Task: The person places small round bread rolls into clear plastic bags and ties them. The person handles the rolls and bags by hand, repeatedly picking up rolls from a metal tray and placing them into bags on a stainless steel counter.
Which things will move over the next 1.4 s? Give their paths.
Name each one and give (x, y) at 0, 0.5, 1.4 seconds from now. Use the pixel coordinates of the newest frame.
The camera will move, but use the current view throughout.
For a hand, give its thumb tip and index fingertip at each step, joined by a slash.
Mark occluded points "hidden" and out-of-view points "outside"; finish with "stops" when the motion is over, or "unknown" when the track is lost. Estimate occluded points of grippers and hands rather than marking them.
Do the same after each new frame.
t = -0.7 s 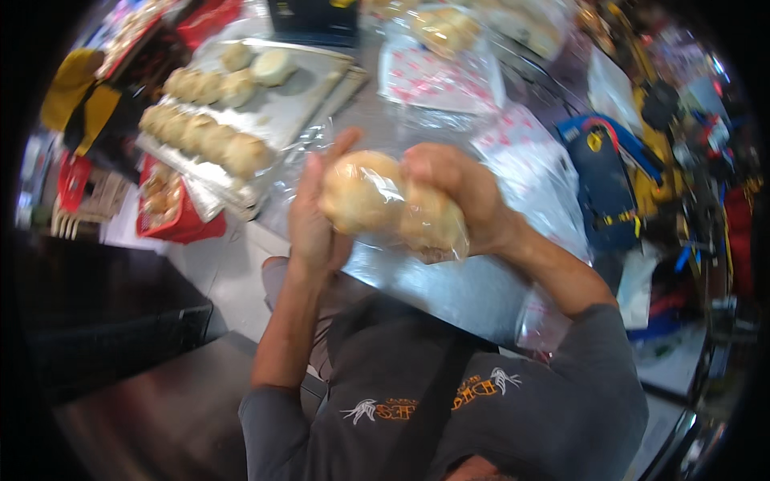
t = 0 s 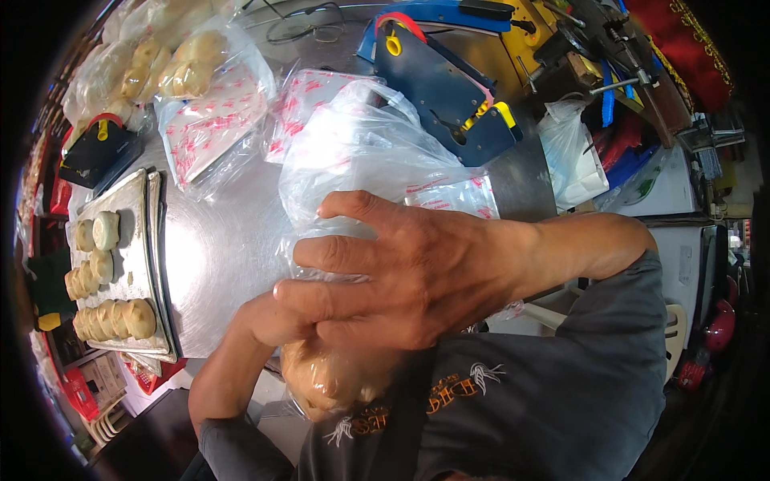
clear plastic bag of bread rolls: (333, 361) (433, 187) (398, 185)
left hand: (350, 329)/(374, 304) (439, 208)/(432, 132) (459, 189)/(427, 142)
right hand: (357, 327)/(325, 317) (498, 138)/(508, 132) (481, 160)/(470, 149)

